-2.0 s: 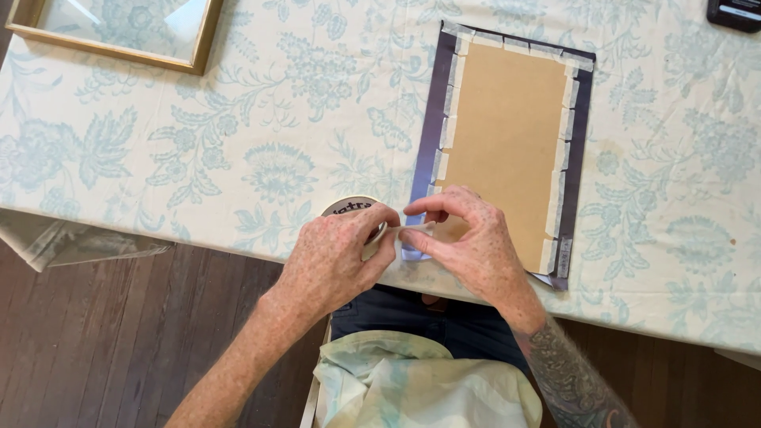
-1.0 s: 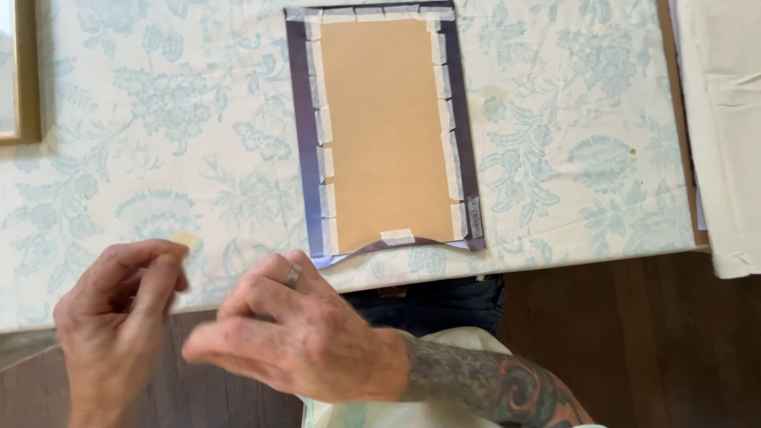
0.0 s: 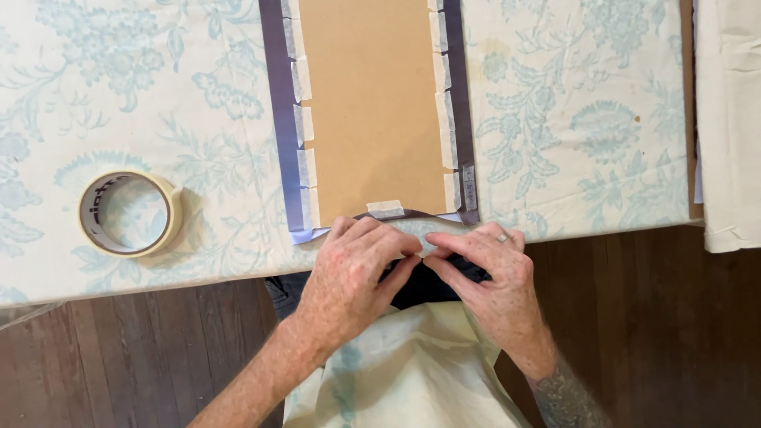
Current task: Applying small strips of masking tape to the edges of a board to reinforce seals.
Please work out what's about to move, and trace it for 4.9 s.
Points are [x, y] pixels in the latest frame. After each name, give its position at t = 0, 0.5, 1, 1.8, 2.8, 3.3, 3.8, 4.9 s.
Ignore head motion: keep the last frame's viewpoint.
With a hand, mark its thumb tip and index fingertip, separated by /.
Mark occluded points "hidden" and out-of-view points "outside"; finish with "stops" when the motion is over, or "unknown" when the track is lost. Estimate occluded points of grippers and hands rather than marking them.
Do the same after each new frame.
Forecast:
small strip of masking tape: [426, 247] [416, 255] [420, 220] [439, 209] [426, 211] [419, 213] stops
left hand: [417, 253]/[413, 253] [400, 255]/[407, 240] [419, 232]/[420, 210] [426, 208]/[423, 207] [421, 219]/[416, 173] [426, 219]/[419, 207] [401, 208]/[412, 195] [396, 205]/[408, 189]
right hand: [427, 259]/[427, 236] [441, 232]/[437, 222] [427, 249]/[441, 222] [432, 237]/[439, 236] [425, 249]/[426, 241] [424, 223]/[424, 212] [426, 207]/[437, 211] [422, 210]/[431, 211]

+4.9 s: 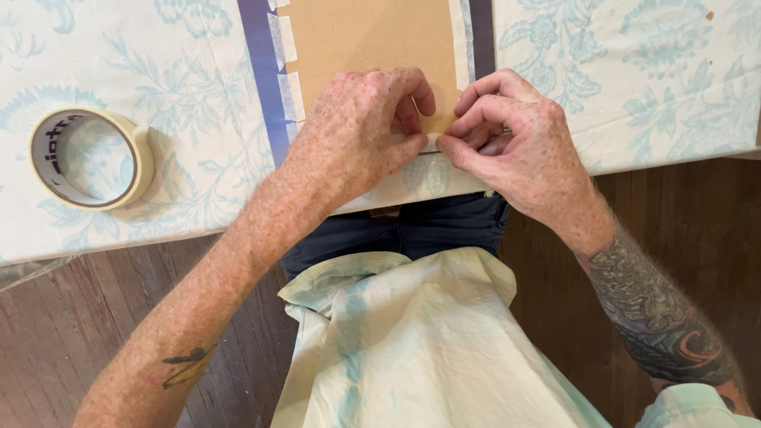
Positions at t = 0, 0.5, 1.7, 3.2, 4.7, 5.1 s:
left hand: [409, 137]/[423, 117] [413, 138]/[423, 117] [411, 152]/[434, 122] [410, 159]/[424, 132] [423, 132]/[403, 141] [415, 130]/[414, 136]
right hand: [440, 142]/[451, 143] [438, 143]/[454, 146] [450, 150]/[448, 127] [453, 168]/[458, 112] [437, 152]/[463, 147] [438, 150]/[464, 143]

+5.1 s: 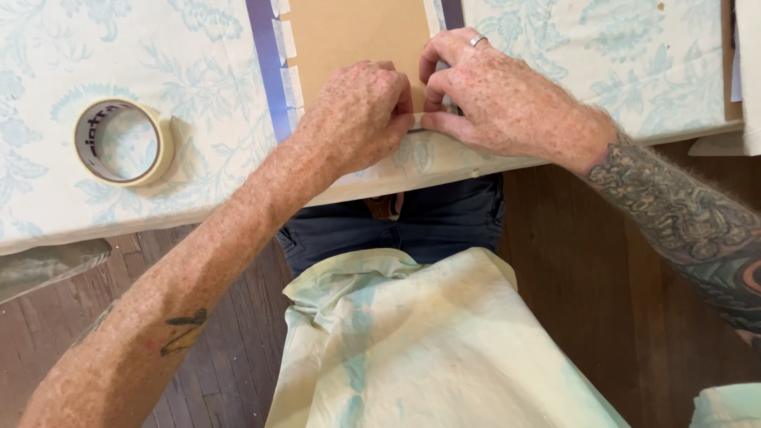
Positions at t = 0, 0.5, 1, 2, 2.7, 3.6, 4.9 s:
left hand: [402, 113]/[402, 121] [401, 110]/[397, 116] [401, 110]/[393, 117] [401, 114]/[400, 115] [409, 141]/[382, 107] [389, 134]/[372, 108] [401, 163]/[374, 101]
right hand: [421, 125]/[444, 119] [420, 121]/[439, 117] [420, 119]/[441, 116] [427, 115]/[447, 116] [428, 142]/[452, 98] [405, 143]/[436, 94] [408, 130]/[422, 78]

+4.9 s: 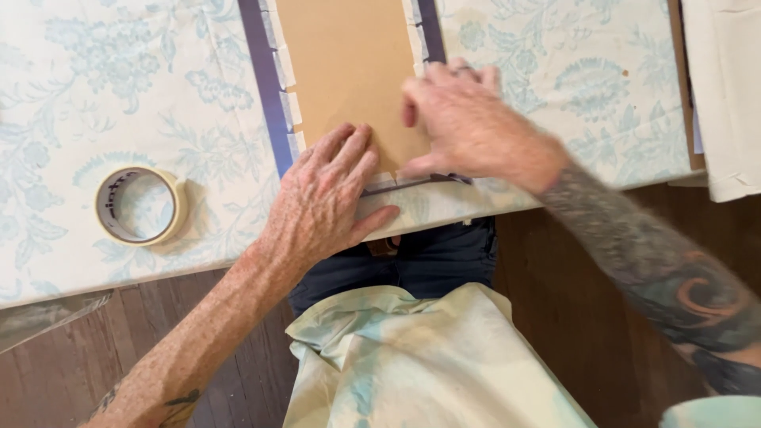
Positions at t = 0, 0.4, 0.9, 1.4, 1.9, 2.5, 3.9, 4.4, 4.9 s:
board wrapped in dark purple paper: [347, 76] [347, 76] [347, 76] [354, 73] [351, 35] outside [371, 16] outside outside
left hand: [395, 210]/[369, 155] [397, 209]/[373, 151] [368, 197]/[334, 126] [277, 205]/[259, 166] [195, 137]/[179, 80] outside outside outside outside
right hand: [401, 178]/[413, 131] [420, 167]/[421, 124] [469, 129]/[470, 111] [486, 165]/[474, 143] [516, 98]/[534, 52] outside outside outside outside

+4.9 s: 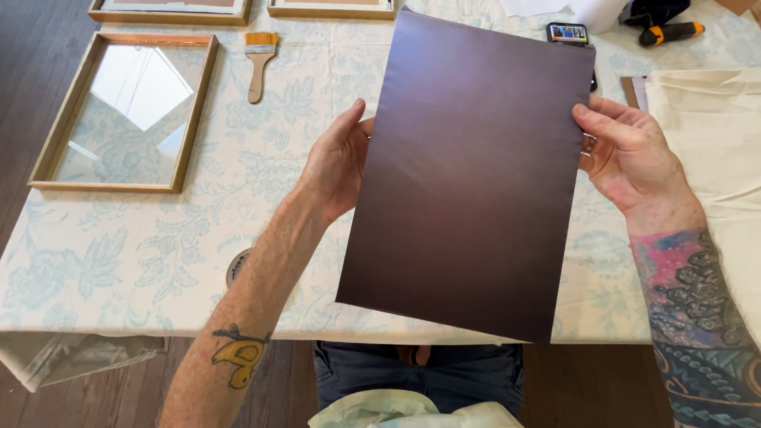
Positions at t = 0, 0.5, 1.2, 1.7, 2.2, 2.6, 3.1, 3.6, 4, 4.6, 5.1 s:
board wrapped in dark purple paper: [468, 176] [461, 178] [445, 190] [443, 190] [441, 198] [436, 194] [432, 199] [436, 204] [447, 121] [421, 216] [417, 212]
left hand: [365, 102]/[412, 120] [391, 117]/[400, 128] [381, 120]/[379, 122] [380, 118]/[369, 122] [380, 120]/[379, 125] [375, 118]/[361, 124] [375, 119]/[363, 127] [374, 123]/[379, 133] [365, 119]/[388, 107] [359, 236]/[379, 231] [285, 292]/[307, 262]
right hand: [578, 114]/[579, 102] [575, 123]/[569, 112] [593, 69]/[583, 52] [588, 60]/[578, 55] [585, 63]/[571, 61] [574, 82]/[566, 57] [575, 73]/[563, 66] [576, 72]/[563, 62] [634, 37]/outside [497, 307]/[492, 280] [477, 324]/[475, 287]

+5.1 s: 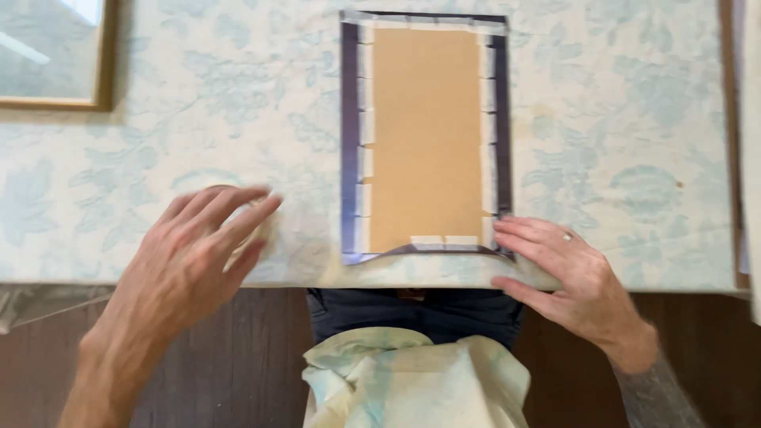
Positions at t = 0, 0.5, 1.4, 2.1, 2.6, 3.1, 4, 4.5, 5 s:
roll of masking tape: [221, 202] [204, 222] [231, 218] [199, 205] stops
small strip of masking tape: hidden hidden [282, 208] [373, 238] [440, 261] [409, 242] [394, 243] stops
left hand: [256, 240]/[281, 204] [244, 251]/[239, 213] [277, 211]/[280, 208] [231, 207]/[230, 193] [332, 253]/[322, 227] [365, 249]/[370, 234] [361, 244]/[362, 229] stops
right hand: [492, 281]/[495, 238] [255, 220]/[232, 182] [286, 211]/[277, 205] [204, 332]/[189, 333] [448, 266]/[446, 253] [409, 241]/[407, 232] [392, 239]/[401, 229] stops

